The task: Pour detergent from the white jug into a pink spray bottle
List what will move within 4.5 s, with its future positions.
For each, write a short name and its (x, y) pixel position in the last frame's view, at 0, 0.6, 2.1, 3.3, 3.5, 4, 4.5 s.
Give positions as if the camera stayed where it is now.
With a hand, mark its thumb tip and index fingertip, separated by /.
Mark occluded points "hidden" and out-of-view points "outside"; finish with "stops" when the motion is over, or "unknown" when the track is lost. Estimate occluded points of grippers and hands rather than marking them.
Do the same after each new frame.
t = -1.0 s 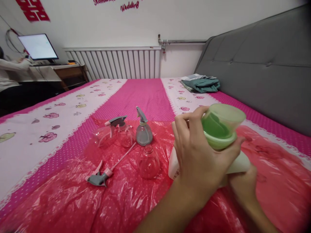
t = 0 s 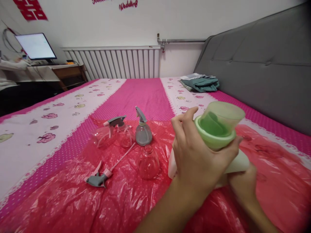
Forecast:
white detergent jug: (231, 167) (229, 167) (224, 166) (224, 165) (226, 167) stops
left hand: (239, 136)/(203, 113) (243, 136)/(205, 114) (241, 137)/(204, 115) (246, 134)/(207, 111) (257, 138)/(212, 112) (260, 134)/(208, 115) (252, 135)/(212, 116)

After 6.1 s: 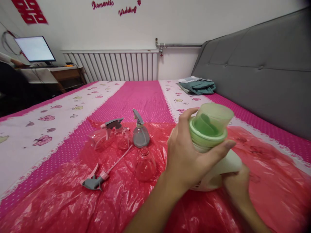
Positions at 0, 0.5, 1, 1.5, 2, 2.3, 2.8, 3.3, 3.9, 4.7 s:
left hand: (236, 141)/(202, 111) (219, 142)/(204, 117) (234, 141)/(198, 119) (229, 141)/(201, 113) (240, 143)/(192, 118) (238, 138)/(203, 115) (244, 142)/(198, 110) (240, 141)/(195, 116) (244, 142)/(201, 113) (233, 146)/(199, 120)

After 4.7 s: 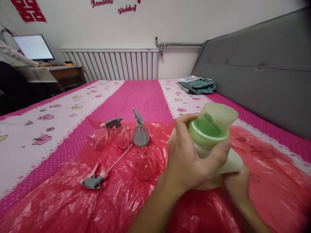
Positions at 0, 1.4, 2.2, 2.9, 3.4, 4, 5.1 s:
white detergent jug: (223, 168) (223, 167) (219, 168) (216, 168) (216, 168) (218, 168) (227, 164)
left hand: (235, 145)/(200, 119) (230, 146)/(200, 112) (244, 147)/(202, 117) (237, 145)/(199, 116) (241, 145)/(198, 113) (242, 141)/(197, 110) (224, 145)/(197, 116)

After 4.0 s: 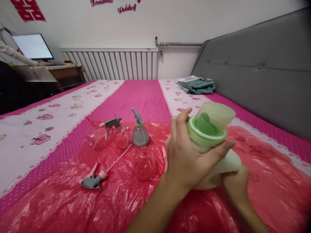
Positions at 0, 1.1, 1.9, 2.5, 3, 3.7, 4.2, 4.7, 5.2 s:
white detergent jug: (217, 168) (226, 164) (217, 169) (214, 168) (219, 166) (201, 161) (203, 160) stops
translucent green measuring cap: (211, 123) (212, 123) (210, 122) (209, 121) (216, 121) (160, 80) (77, 165) (88, 161) (87, 159)
left hand: (240, 141)/(196, 111) (223, 145)/(196, 116) (248, 140)/(205, 118) (240, 138)/(199, 114) (229, 138)/(204, 111) (203, 92)/(159, 67) (81, 166)/(73, 156) (83, 159)/(79, 155) (77, 171)/(79, 154)

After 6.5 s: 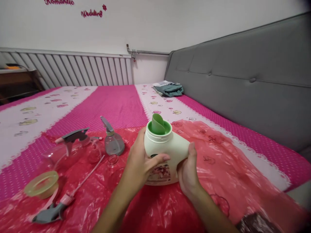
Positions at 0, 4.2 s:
white detergent jug: (165, 153) (174, 148)
left hand: (174, 149)/(159, 128) (119, 208)/(108, 179)
right hand: (190, 141)/(171, 140) (173, 142)/(180, 144)

